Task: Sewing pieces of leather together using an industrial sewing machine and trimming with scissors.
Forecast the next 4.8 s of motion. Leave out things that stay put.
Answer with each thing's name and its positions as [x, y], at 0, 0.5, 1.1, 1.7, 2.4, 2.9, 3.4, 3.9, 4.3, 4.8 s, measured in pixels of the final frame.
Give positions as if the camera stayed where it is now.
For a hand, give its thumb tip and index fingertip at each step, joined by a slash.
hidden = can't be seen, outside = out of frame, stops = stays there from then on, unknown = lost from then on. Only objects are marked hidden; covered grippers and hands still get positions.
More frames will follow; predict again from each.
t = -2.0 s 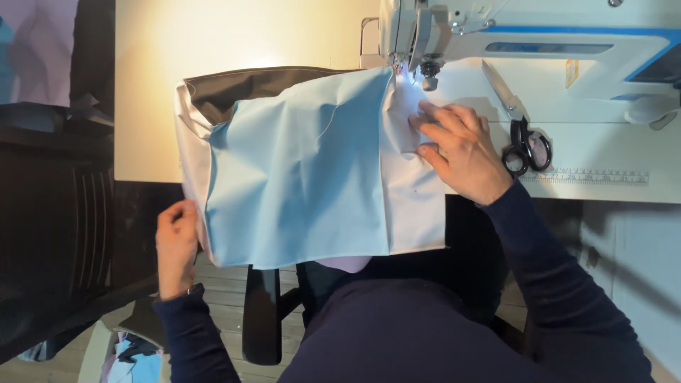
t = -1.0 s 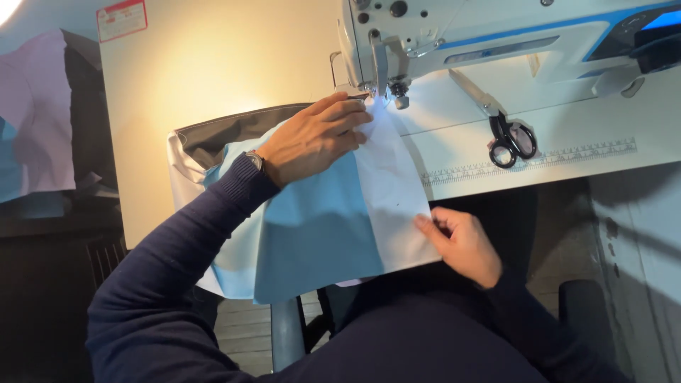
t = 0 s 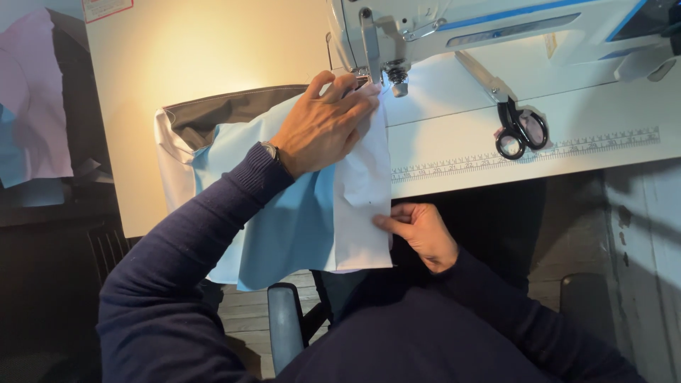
blue, white, pink and black leather panels: [279, 183] [274, 178] [271, 183] [269, 191] [270, 187] [270, 190] [269, 190] [269, 198] [269, 201] [269, 194]
left hand: [361, 122]/[370, 101] [372, 129]/[375, 94] [370, 127]/[379, 88] [374, 130]/[375, 94] [371, 132]/[368, 98] [373, 134]/[369, 100] [376, 131]/[362, 94] [380, 133]/[358, 88] [381, 129]/[356, 90] unknown
right hand: [377, 220]/[372, 218] [373, 219]/[375, 222] [372, 218]/[374, 222] [378, 219]/[377, 219] [378, 218]/[381, 220] [382, 220]/[380, 214] [388, 224]/[385, 221] [390, 230]/[387, 225] stops

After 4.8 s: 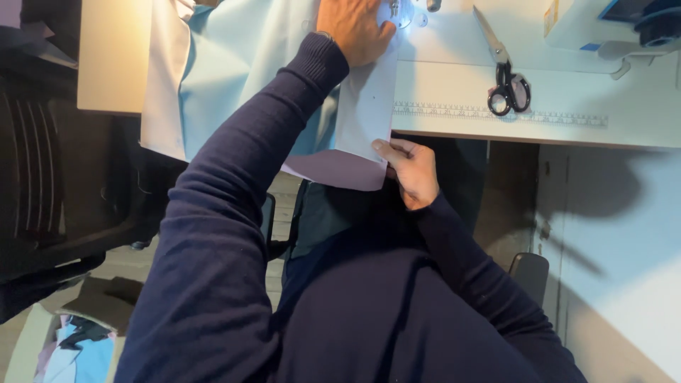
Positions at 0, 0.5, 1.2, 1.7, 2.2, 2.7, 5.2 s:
blue, white, pink and black leather panels: [270, 77] [266, 79] [269, 74] [270, 60] [270, 59] [267, 50] [267, 1]
right hand: [378, 145]/[373, 141] [381, 144]/[376, 140] [379, 147]/[372, 140] [379, 148]/[374, 139] [376, 148]/[380, 139] [391, 149]/[377, 134] [397, 106]/[382, 70]

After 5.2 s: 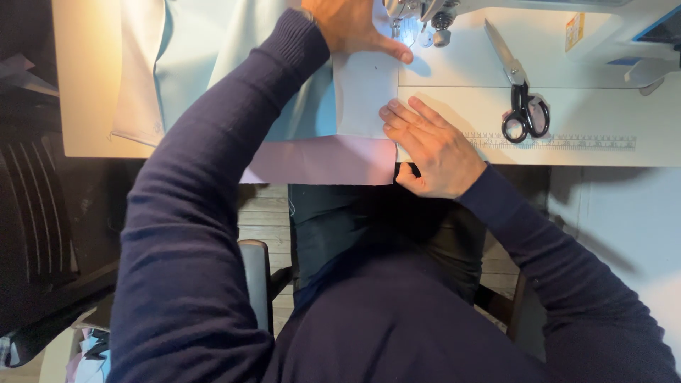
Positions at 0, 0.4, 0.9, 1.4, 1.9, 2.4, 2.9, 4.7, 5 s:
blue, white, pink and black leather panels: [261, 64] [257, 67] [259, 69] [257, 69] [255, 60] [248, 45] [241, 35] outside outside
left hand: [402, 62]/[376, 9] [368, 172]/[375, 121] [378, 174]/[372, 138] [362, 174]/[373, 139] [385, 183]/[375, 129] [395, 187]/[371, 99] [375, 135]/[368, 79] [375, 85]/[376, 36] [367, 71]/[376, 32]
right hand: [408, 162]/[390, 127] [417, 154]/[388, 128] [416, 14]/outside [416, 15]/[421, 0] [428, 84]/[433, 72] [431, 85]/[435, 76] [431, 85]/[436, 78] [464, 53]/[476, 47] [579, 101]/[599, 75]

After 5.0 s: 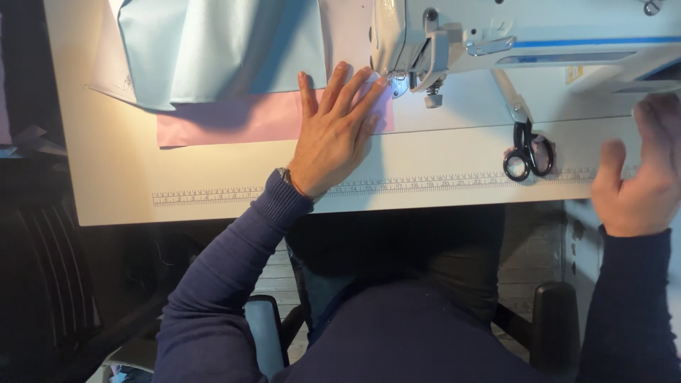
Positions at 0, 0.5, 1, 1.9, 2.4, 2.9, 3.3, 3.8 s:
blue, white, pink and black leather panels: [239, 51] [239, 44] [242, 50] [242, 46] [247, 48] [255, 59] [226, 98] [149, 184]
black-handled scissors: [522, 123] [522, 123] [522, 123] [522, 123] [522, 123] [522, 123] [553, 161] [428, 267]
left hand: [375, 119]/[382, 79] [372, 127]/[381, 82] [377, 125]/[381, 80] [381, 128]/[386, 83] [383, 125]/[385, 82] [392, 141]/[395, 87] [387, 158]/[380, 99] [323, 231]/[312, 181]
right hand: [614, 141]/[636, 112] [603, 139]/[612, 115] [587, 151]/[648, 113] [604, 148]/[655, 120] unknown

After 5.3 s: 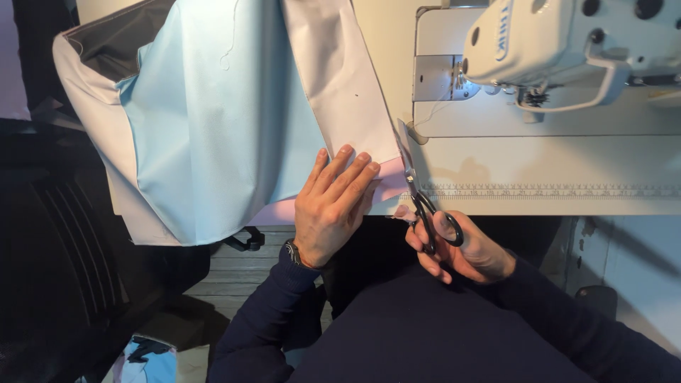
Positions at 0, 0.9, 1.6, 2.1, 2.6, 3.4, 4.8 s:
blue, white, pink and black leather panels: [234, 115] [218, 119] stops
black-handled scissors: [415, 191] [653, 141] outside stops
left hand: [372, 187]/[375, 163] [426, 145]/[420, 135] [421, 127]/[417, 124] [448, 107]/[441, 106] [401, 129]/[397, 129] [202, 321]/[198, 321] outside
right hand: [447, 212]/[429, 243] [634, 173]/[677, 151] [539, 180]/[557, 162] [476, 122]/[474, 96] [479, 123]/[470, 109] [484, 124]/[479, 105] unknown

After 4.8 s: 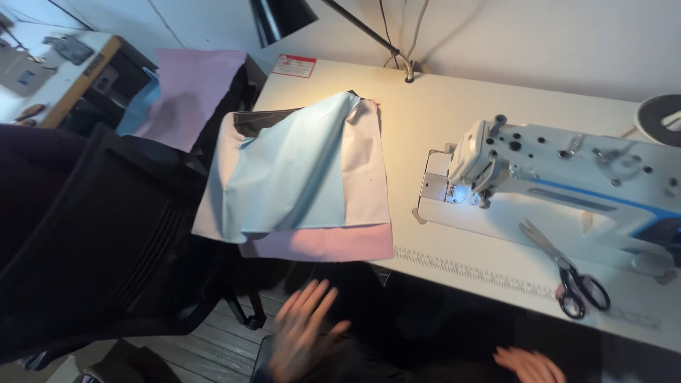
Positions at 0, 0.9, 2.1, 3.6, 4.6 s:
blue, white, pink and black leather panels: [300, 179] [291, 266] [332, 296] [402, 311] [407, 285]
left hand: [341, 325]/[327, 293] [23, 323]/[35, 298] [372, 259]/[375, 255] outside [346, 368]/[339, 371]

